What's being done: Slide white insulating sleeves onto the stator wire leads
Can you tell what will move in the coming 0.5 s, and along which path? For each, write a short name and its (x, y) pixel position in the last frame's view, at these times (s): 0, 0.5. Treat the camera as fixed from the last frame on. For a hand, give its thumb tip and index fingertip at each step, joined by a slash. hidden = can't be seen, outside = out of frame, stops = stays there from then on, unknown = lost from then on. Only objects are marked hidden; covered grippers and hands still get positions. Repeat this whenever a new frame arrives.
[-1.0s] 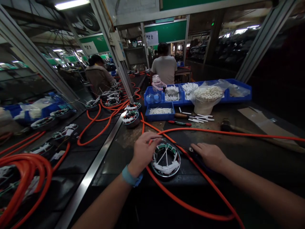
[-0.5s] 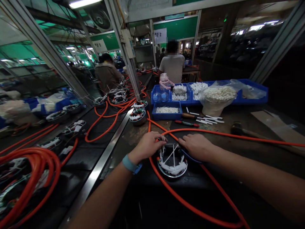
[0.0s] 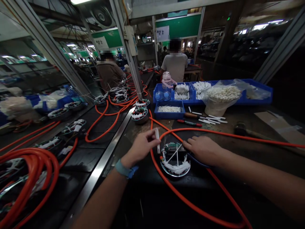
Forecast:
blue-handled cutters: (194, 157) (207, 162)
white cable tie offcuts: (158, 140) (162, 155)
left hand: (161, 141)/(162, 131) (166, 157)/(167, 144)
right hand: (192, 148)/(186, 146) (211, 153)/(199, 152)

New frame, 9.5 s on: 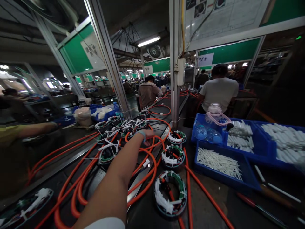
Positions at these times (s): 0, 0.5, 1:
looped orange cable: hidden (151, 146) (162, 129)

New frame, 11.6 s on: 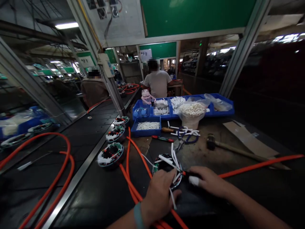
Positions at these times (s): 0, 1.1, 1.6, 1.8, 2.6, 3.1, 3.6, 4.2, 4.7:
stator with loose sleeved leads and orange cable: (168, 170) (166, 172) (168, 171) (168, 172) (169, 171) (169, 171) (169, 172) (173, 170) (178, 173)
left hand: (177, 188)/(179, 173) (173, 190)/(175, 176) (164, 191)/(163, 172) (169, 190)/(169, 176) (171, 190)/(170, 180) (170, 189)/(170, 180) (170, 188)/(170, 180) (175, 180)/(182, 178) (178, 181)/(178, 181)

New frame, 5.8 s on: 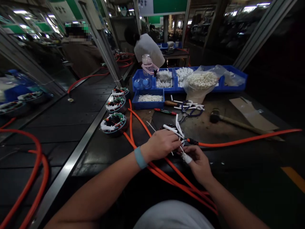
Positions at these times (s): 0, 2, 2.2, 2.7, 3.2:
stator with loose sleeved leads and orange cable: (173, 140) (163, 131) (160, 129) (162, 132) (164, 135)
left hand: (181, 146)/(180, 145) (169, 150)/(171, 131) (168, 139)/(169, 123) (160, 142)/(161, 138) (163, 146)/(165, 134)
right hand: (183, 155)/(185, 153) (187, 128)/(182, 126) (177, 125)/(172, 123) (186, 137)/(176, 126) (176, 142)/(172, 139)

